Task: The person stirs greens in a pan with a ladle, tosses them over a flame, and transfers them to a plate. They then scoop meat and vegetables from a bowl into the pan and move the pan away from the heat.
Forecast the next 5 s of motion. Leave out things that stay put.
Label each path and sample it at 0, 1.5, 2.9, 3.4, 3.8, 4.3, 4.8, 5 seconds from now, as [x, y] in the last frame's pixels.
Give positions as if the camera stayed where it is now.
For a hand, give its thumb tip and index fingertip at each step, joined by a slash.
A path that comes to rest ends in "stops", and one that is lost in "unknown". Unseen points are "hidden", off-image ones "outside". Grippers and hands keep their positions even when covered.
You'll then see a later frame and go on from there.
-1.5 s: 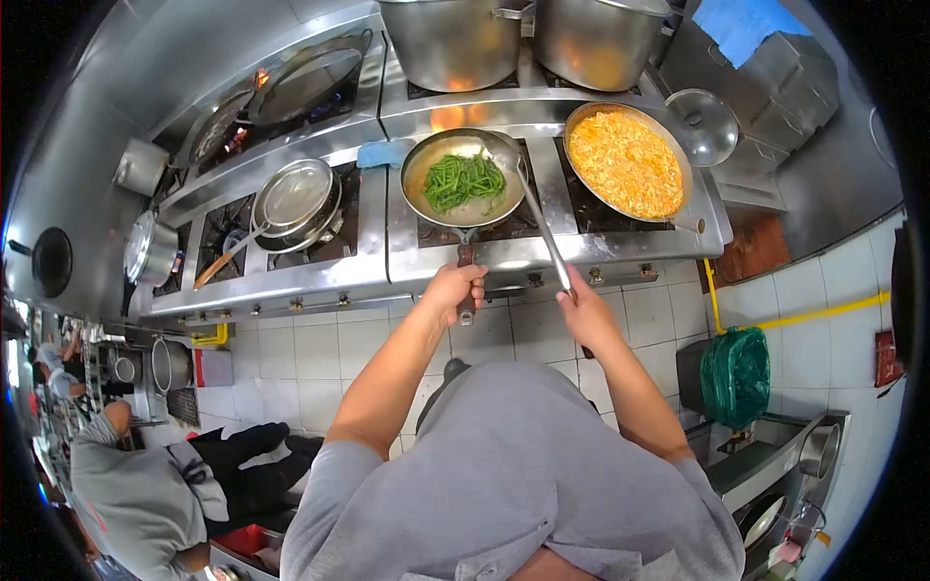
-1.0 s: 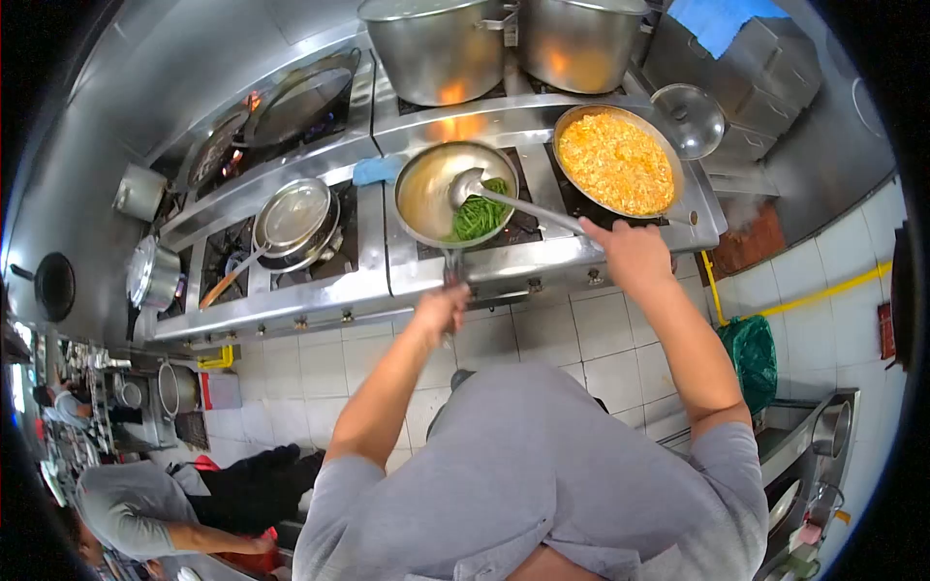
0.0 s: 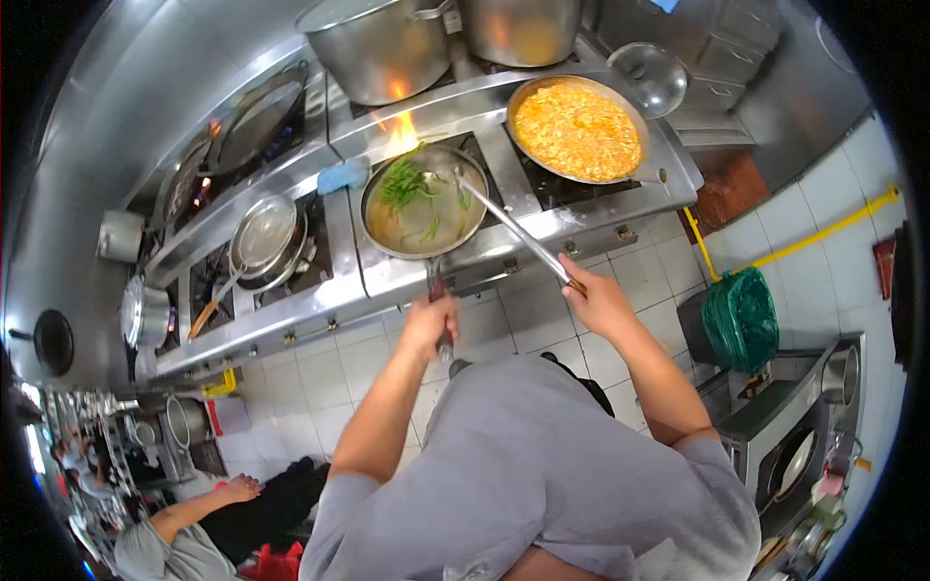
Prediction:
frying pan with brown handle: [424, 202] [417, 193] [408, 194] [408, 215] [421, 227] [412, 200] [422, 199] [427, 196]
long steel ladle with wooden grip: [517, 231] [470, 254] [470, 252] [483, 234] [506, 251] [515, 227] [507, 211] [525, 245]
leafy greens: [404, 184] [424, 190] [402, 199] [409, 202] [426, 225] [413, 211] [407, 185] [426, 203]
left hand: [456, 300]/[451, 304] [435, 290]/[429, 291] [432, 287]/[424, 288] [440, 304]/[435, 314] [438, 310]/[431, 316] [426, 301]/[416, 306] [447, 315]/[441, 313] [435, 305]/[430, 308]
right hand: [567, 285]/[562, 251] [521, 293]/[509, 257] [537, 308]/[515, 269] [562, 278]/[531, 252] [574, 273]/[547, 240] [600, 253]/[574, 224] [580, 256]/[565, 230] [594, 278]/[576, 246]

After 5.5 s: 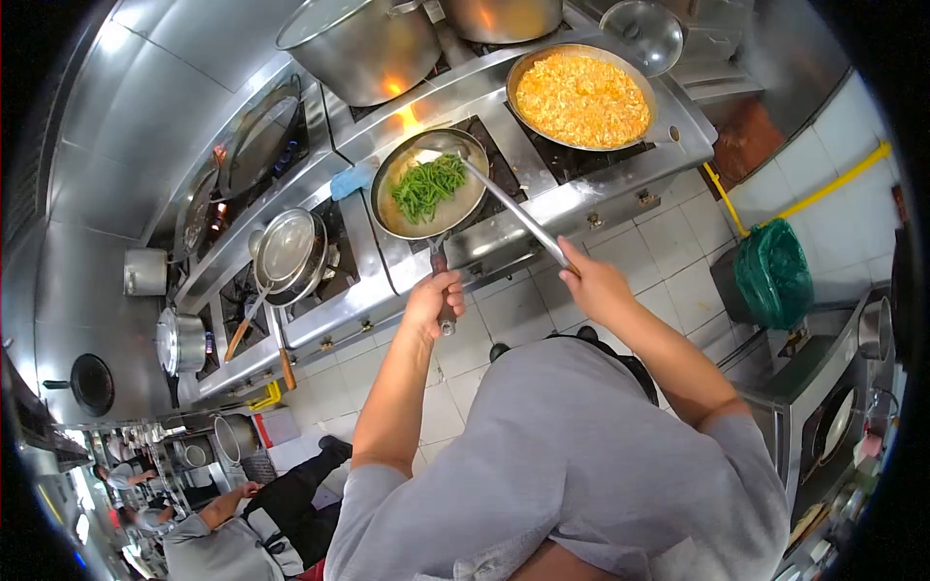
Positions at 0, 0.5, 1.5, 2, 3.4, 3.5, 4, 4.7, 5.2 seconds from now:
frying pan with brown handle: [430, 184] [431, 184] [434, 208] [431, 189] [441, 197] [440, 181] [427, 181] [426, 183] [430, 170]
long steel ladle with wooden grip: [519, 214] [516, 199] [518, 215] [518, 215] [528, 213] [533, 223] [510, 197] [503, 189] [503, 191]
leafy greens: [427, 187] [450, 206] [418, 165] [407, 176] [436, 159] [439, 180] [431, 179] [432, 181] [433, 172]
left hand: [455, 271]/[449, 275] [436, 279]/[437, 263] [475, 323]/[479, 323] [463, 297]/[465, 291] [466, 297]/[472, 298] [459, 275]/[464, 275] [457, 265]/[457, 260] [454, 265]/[453, 258] [433, 293]/[435, 282]
right hand: [563, 272]/[559, 237] [589, 226]/[562, 201] [595, 260]/[578, 230] [572, 280]/[561, 248] [604, 250]/[587, 218] [604, 253]/[584, 221] [559, 270]/[556, 235] [541, 258]/[539, 221] [543, 251]/[542, 201]

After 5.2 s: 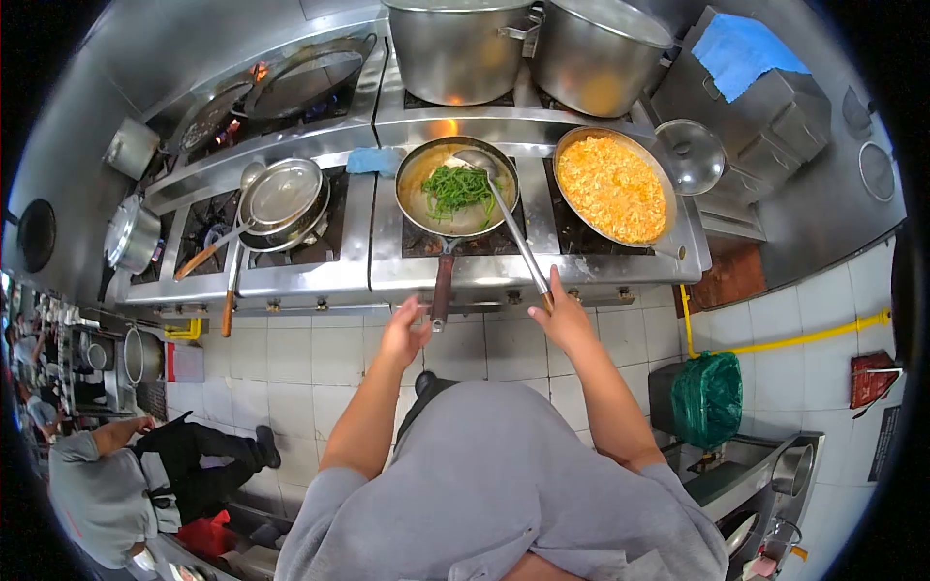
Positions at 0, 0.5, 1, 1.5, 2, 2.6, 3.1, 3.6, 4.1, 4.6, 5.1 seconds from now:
long steel ladle with wooden grip: [519, 240] [525, 246] [525, 246] [525, 246] [525, 246] [511, 227] [516, 234] [488, 250] [496, 258] [509, 227] [494, 262]
left hand: [416, 304]/[419, 294] [384, 462]/[384, 457] [460, 392]/[446, 382] [453, 419]/[454, 440] [440, 408]/[442, 424] [448, 264]/[450, 254] [457, 270]/[467, 252] [453, 278]/[465, 259] [449, 271]/[463, 258] stops
right hand: [536, 308]/[554, 264] [569, 303]/[588, 277] [609, 287]/[581, 287] [534, 416]/[525, 411] [538, 398]/[535, 404] [552, 285]/[558, 254] [550, 301]/[549, 267] [531, 308]/[526, 272] [535, 319]/[530, 279] [532, 290]/[537, 254] [536, 324]/[534, 292]

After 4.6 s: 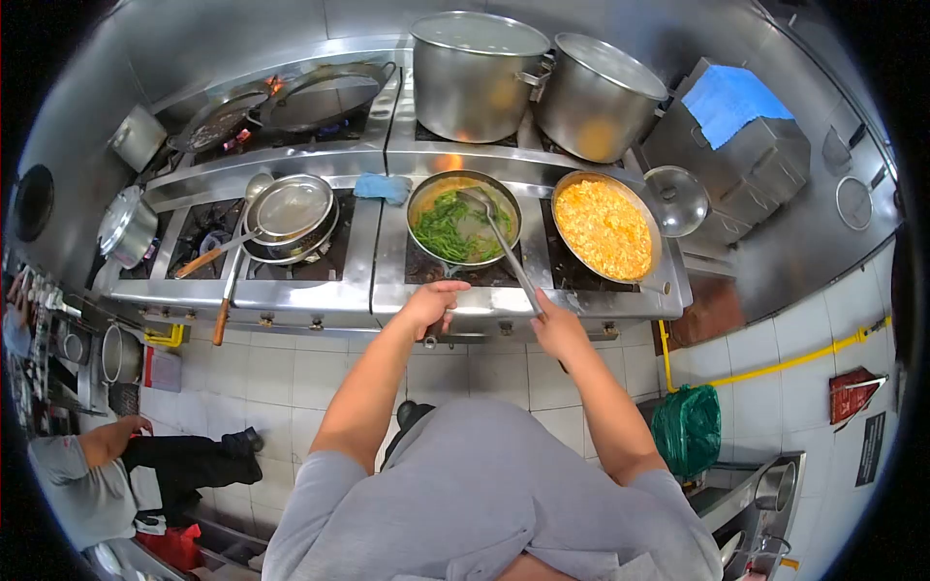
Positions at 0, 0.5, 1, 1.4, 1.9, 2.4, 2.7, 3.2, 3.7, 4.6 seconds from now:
frying pan with brown handle: [464, 219] [464, 219] [462, 220] [462, 220] [464, 220] [463, 219] [463, 220] [464, 219] [463, 219] [478, 253]
long steel ladle with wooden grip: [511, 260] [497, 291] [520, 277] [507, 290] [505, 276] [495, 292] [521, 267] [497, 296] [505, 272] [551, 310]
leafy greens: [448, 228] [469, 217] [459, 220] [471, 219] [473, 218] [476, 216] [463, 219] [471, 217] [469, 220] [470, 249]
left hand: [455, 294]/[468, 284] [453, 300]/[466, 289] [453, 299]/[466, 288] [453, 299]/[465, 288] [452, 300]/[465, 288] [453, 302]/[466, 288] [452, 299]/[465, 289] [453, 298]/[467, 288] [455, 303]/[467, 295] [465, 341]/[469, 338]
right hand: [534, 317]/[539, 284] [539, 347]/[536, 319] [539, 329]/[544, 298] [535, 333]/[538, 303] [530, 340]/[532, 309] [529, 335]/[530, 303] [539, 337]/[546, 305] [531, 342]/[532, 308] [530, 329]/[532, 297] [616, 355]/[603, 325]

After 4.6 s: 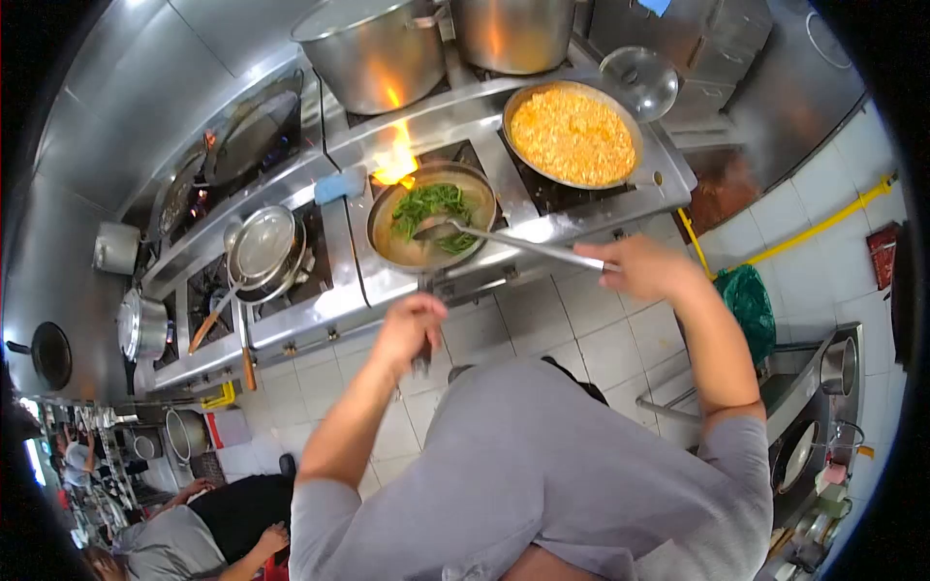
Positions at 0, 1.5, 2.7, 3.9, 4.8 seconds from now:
frying pan with brown handle: [432, 216] [424, 195] [424, 202] [414, 198] [414, 198]
long steel ladle with wooden grip: [526, 247] [475, 233] [509, 229] [485, 212] [465, 231]
leafy greens: [432, 212] [408, 201] [428, 167] [414, 202] [414, 202]
left hand: [439, 314]/[442, 310] [445, 280]/[447, 276] [468, 311]/[473, 309] [432, 295]/[443, 292] [459, 302]/[453, 302]
right hand: [603, 279]/[579, 249] [502, 266]/[504, 231] [581, 281]/[565, 251] [525, 323]/[533, 284] [490, 300]/[500, 270]

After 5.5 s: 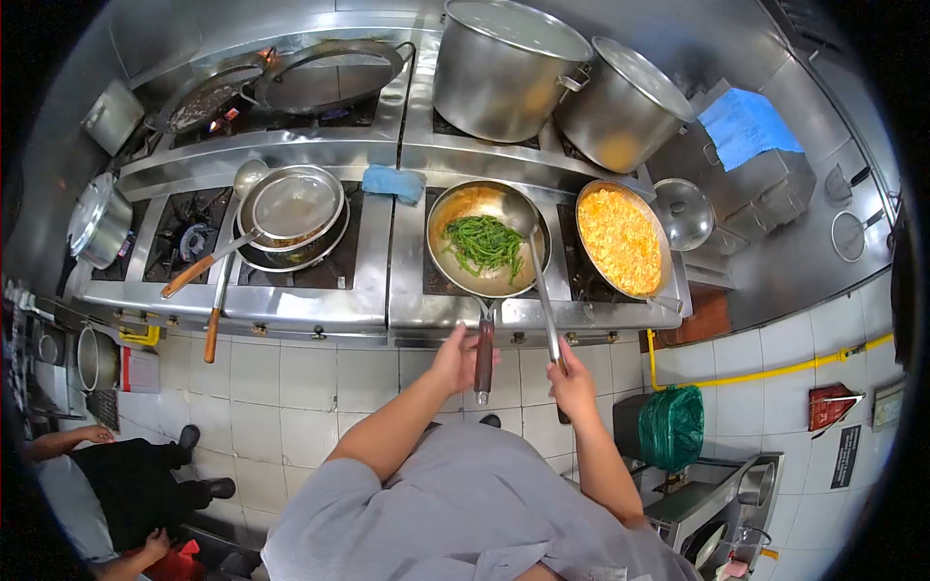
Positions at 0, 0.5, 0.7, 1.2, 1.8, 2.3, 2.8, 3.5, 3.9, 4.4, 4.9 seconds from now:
frying pan with brown handle: [488, 240] [497, 240] [502, 322] [449, 463] [344, 551] [292, 580] [246, 573] [145, 530] [158, 499] [138, 517] hidden
long steel ladle with wooden grip: [545, 302] [593, 292] [585, 332] [519, 421] [444, 482] [357, 526] [255, 527] [148, 478] [173, 494] [155, 504] hidden
leafy greens: [482, 244] [519, 265] [508, 294] [417, 398] [341, 533] [278, 565] [229, 558] [144, 521] [153, 493] [141, 504] hidden
left hand: [473, 326]/[490, 331] [525, 328]/[532, 316] [544, 419]/[546, 411] [526, 517]/[529, 511] [403, 563]/[402, 561] outside outside [183, 537]/[181, 536] [207, 517]/[209, 514] [183, 540]/[182, 538] outside
right hand: [549, 364]/[561, 340] [642, 339]/[635, 314] [627, 390]/[622, 363] [601, 415]/[581, 399] [538, 493]/[516, 472] [461, 548]/[438, 528] [330, 537]/[303, 521] [188, 474]/[170, 461] [184, 491]/[186, 481] [166, 500]/[167, 491] [113, 564]/[113, 556]

